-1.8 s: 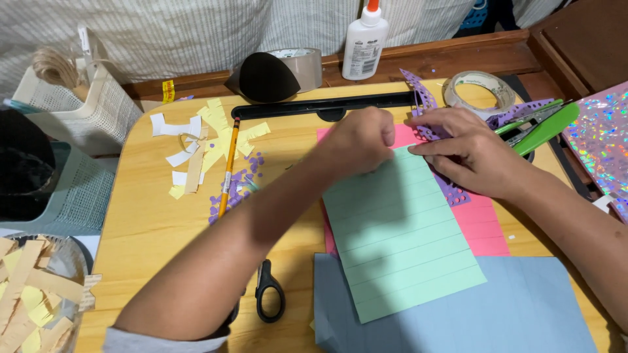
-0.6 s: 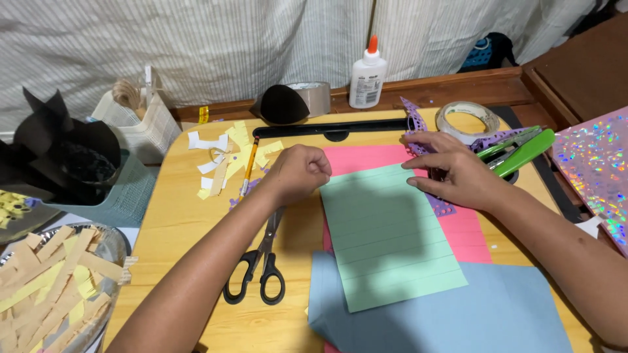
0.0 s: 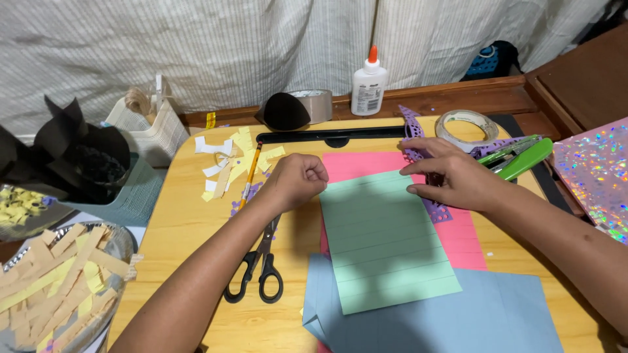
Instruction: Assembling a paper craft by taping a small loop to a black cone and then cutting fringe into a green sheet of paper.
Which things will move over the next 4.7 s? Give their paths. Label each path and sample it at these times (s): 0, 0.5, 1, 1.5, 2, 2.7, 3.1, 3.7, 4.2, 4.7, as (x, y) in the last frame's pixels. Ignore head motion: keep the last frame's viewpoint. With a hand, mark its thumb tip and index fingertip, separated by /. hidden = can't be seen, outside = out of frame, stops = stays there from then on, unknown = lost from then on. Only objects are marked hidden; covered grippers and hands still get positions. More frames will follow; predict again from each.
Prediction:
thin creased green paper strip: (365, 178) (363, 178) (362, 178) (364, 178) (365, 182) (363, 178) (363, 179) (343, 162) (365, 189) (362, 179)
left hand: (321, 186)/(326, 182) (314, 183)/(322, 179) (315, 182)/(318, 177) (315, 182)/(320, 191) (327, 184)/(326, 187) (324, 184)/(331, 180) (328, 183)/(331, 178) (309, 177)/(310, 171) (339, 179)/(346, 174) (343, 183)/(349, 178)
right hand: (410, 189)/(400, 174) (411, 189)/(401, 173) (409, 190)/(399, 174) (409, 189)/(398, 173) (409, 189)/(398, 173) (391, 175)/(388, 169) (394, 175)/(386, 168) (394, 159)/(386, 154) (402, 158)/(391, 153) (382, 175)/(368, 167)

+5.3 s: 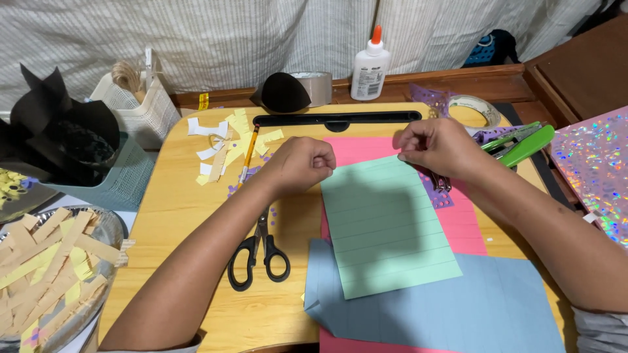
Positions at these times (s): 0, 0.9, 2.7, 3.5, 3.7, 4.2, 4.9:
green lined paper sheet: (388, 227) (388, 227) (385, 213) (349, 88) (353, 80) (358, 58) (375, 55)
black-handled scissors: (261, 235) (261, 235) (261, 235) (267, 232) (261, 242) (172, 126) (274, 57)
thin creased green paper strip: (367, 164) (363, 165) (359, 135) stops
left hand: (326, 171)/(334, 171) (302, 160)/(327, 174) unknown
right hand: (402, 159)/(397, 151) (415, 154)/(397, 155) (374, 162)/(362, 142) (401, 77)/(399, 52) (404, 74)/(403, 49) (414, 65)/(423, 48) (432, 60)/(435, 28)

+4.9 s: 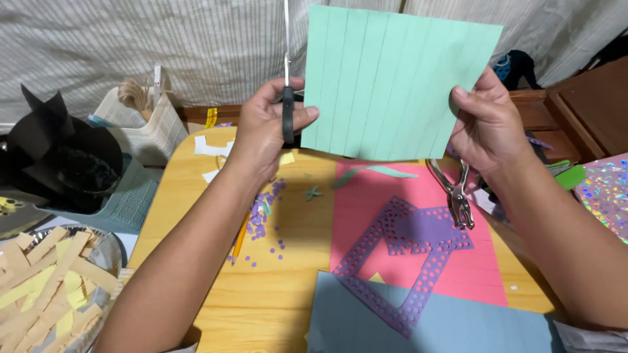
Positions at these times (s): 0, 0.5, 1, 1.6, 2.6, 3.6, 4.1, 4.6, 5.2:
green lined paper sheet: (394, 85) (423, 82) (396, 80) (457, 79) (490, 94) (487, 96) stops
black-handled scissors: (287, 83) (283, 86) (288, 88) (302, 146) (364, 153) stops
left hand: (315, 110)/(300, 85) (312, 106)/(292, 83) (317, 115)/(298, 85) (326, 156)/(320, 128) (351, 182)/(362, 145) (350, 187)/(357, 144) (348, 189)/(355, 145) (343, 186)/(356, 146) (343, 186)/(358, 148)
right hand: (456, 94)/(460, 59) (461, 88)/(465, 58) (448, 103)/(441, 74) (467, 123)/(468, 86) (484, 143)/(485, 114) (484, 148)/(483, 140) (483, 148)/(481, 127) (483, 148)/(484, 117) (482, 148)/(483, 115)

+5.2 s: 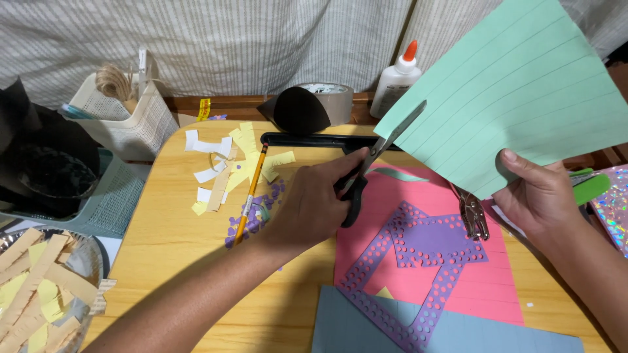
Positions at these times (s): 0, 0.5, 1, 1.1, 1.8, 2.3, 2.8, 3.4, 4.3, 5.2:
green lined paper sheet: (508, 98) (508, 98) (505, 99) (505, 99) (488, 106) (489, 106) (479, 112) (474, 115) (468, 117) (468, 123)
black-handled scissors: (373, 155) (374, 155) (373, 155) (373, 155) (372, 159) (372, 159) (373, 163) (370, 171) (366, 176) (367, 177)
left hand: (351, 192)/(369, 151) (356, 188)/(370, 152) (355, 188)/(373, 154) (355, 188)/(374, 155) (361, 191)/(372, 154) (359, 190)/(373, 155) (375, 202)/(382, 165) (358, 197)/(383, 143) (362, 197)/(382, 156) (365, 195)/(375, 144)
right hand: (504, 154)/(506, 117) (504, 154)/(507, 114) (503, 154)/(507, 113) (502, 154)/(506, 114) (492, 161)/(498, 117) (492, 160)/(500, 115) (486, 163)/(498, 120) (483, 166)/(491, 119) (479, 168)/(489, 123) (474, 172)/(482, 135)

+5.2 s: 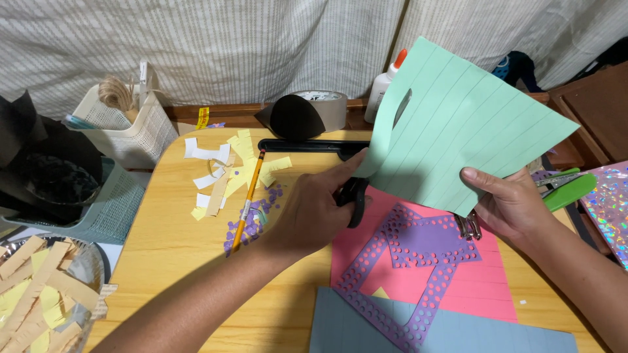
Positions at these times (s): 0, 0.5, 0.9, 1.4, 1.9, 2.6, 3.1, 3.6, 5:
green lined paper sheet: (456, 127) (451, 133) (450, 142) (450, 141) (451, 141) (452, 145) (454, 146) (455, 146) (534, 92)
black-handled scissors: (359, 181) (358, 178) (361, 169) (362, 165) (363, 162) (367, 153) (368, 152) (368, 152) (372, 165)
left hand: (358, 199)/(366, 150) (356, 196)/(359, 158) (350, 201)/(370, 147) (350, 199)/(367, 139) (345, 198)/(367, 139) (349, 200)/(367, 137) (347, 195)/(370, 145) (345, 195)/(374, 141) (354, 203)/(363, 151)
right hand: (464, 175)/(471, 139) (459, 180)/(462, 151) (455, 184)/(464, 169) (454, 185)/(493, 200) (454, 184)/(469, 183) (451, 187)/(497, 201) (451, 187)/(455, 167) (452, 185)/(470, 186) (514, 141)/(530, 100)

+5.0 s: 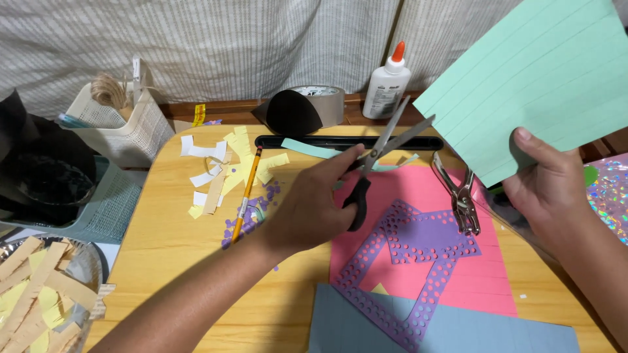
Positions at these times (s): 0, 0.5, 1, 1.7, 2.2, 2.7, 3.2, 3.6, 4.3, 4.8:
green lined paper sheet: (535, 83) (508, 97) (504, 99) (505, 99) (507, 99) (508, 100) (494, 105) (486, 110) (466, 123) (465, 123)
left hand: (352, 199)/(361, 146) (358, 204)/(365, 150) (359, 204)/(364, 149) (359, 204)/(365, 150) (355, 197)/(369, 153) (354, 196)/(369, 154) (354, 201)/(372, 153) (354, 200)/(370, 155) (360, 199)/(377, 148) (353, 201)/(380, 151)
right hand: (515, 133)/(531, 91) (492, 146)/(503, 120) (489, 149)/(502, 110) (489, 149)/(501, 112) (491, 149)/(501, 113) (492, 149)/(502, 112) (484, 155)/(495, 116) (477, 158)/(487, 118) (464, 168)/(473, 130) (464, 168)/(472, 132)

